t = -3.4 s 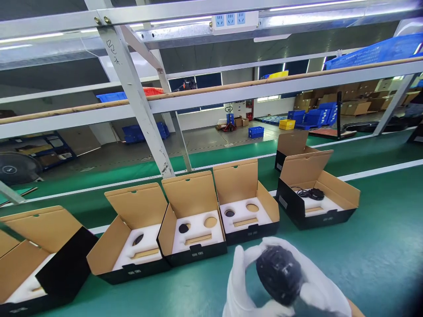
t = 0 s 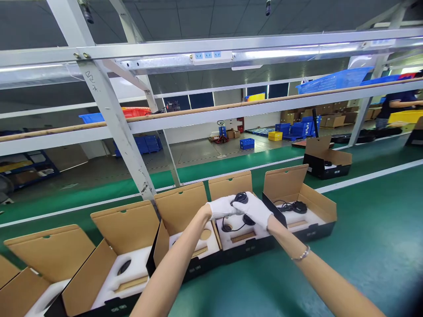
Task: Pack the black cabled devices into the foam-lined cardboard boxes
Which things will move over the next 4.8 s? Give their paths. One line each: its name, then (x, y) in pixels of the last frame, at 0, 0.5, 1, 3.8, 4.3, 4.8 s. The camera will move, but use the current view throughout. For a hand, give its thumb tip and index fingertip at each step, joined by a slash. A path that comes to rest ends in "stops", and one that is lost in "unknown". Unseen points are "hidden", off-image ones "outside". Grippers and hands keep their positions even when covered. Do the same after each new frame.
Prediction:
black round cabled device: (245, 211) (235, 216) (231, 219) (298, 207) stops
left hand: (245, 211)/(243, 206) (233, 221)/(230, 214) (237, 231)/(234, 224) unknown

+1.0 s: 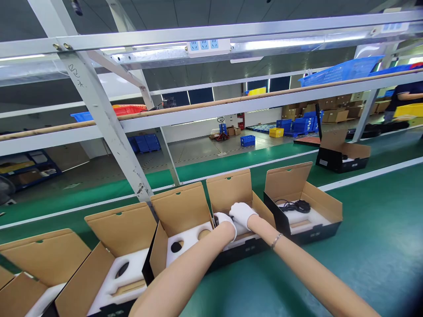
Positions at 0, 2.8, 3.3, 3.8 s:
black round cabled device: (231, 219) (301, 207) stops
right hand: (227, 218)/(227, 210) outside unknown

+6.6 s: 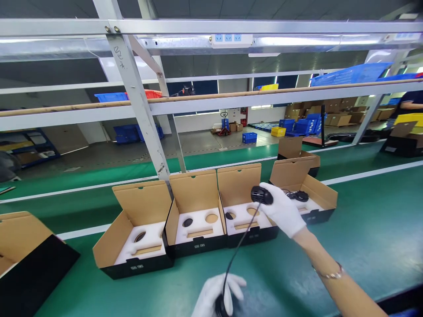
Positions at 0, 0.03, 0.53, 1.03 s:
black round cabled device: (262, 195) (259, 195) (253, 206) (238, 218)
right hand: (256, 202)/(259, 186) (255, 202)/(256, 188) (250, 212)/(252, 206) (229, 223)/(224, 213)

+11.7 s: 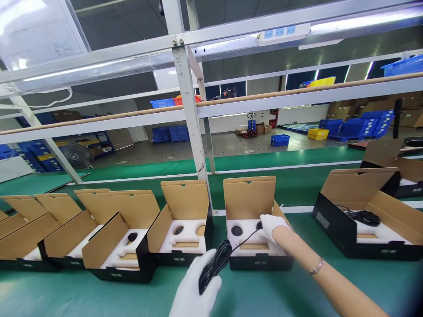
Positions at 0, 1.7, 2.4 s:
black round cabled device: (263, 226) (251, 221) (261, 222)
left hand: (214, 277)/(213, 253) (249, 219)/(244, 213) (241, 224)/(237, 217)
right hand: (264, 230)/(263, 225) (245, 216)/(245, 215) (239, 222)/(240, 218)

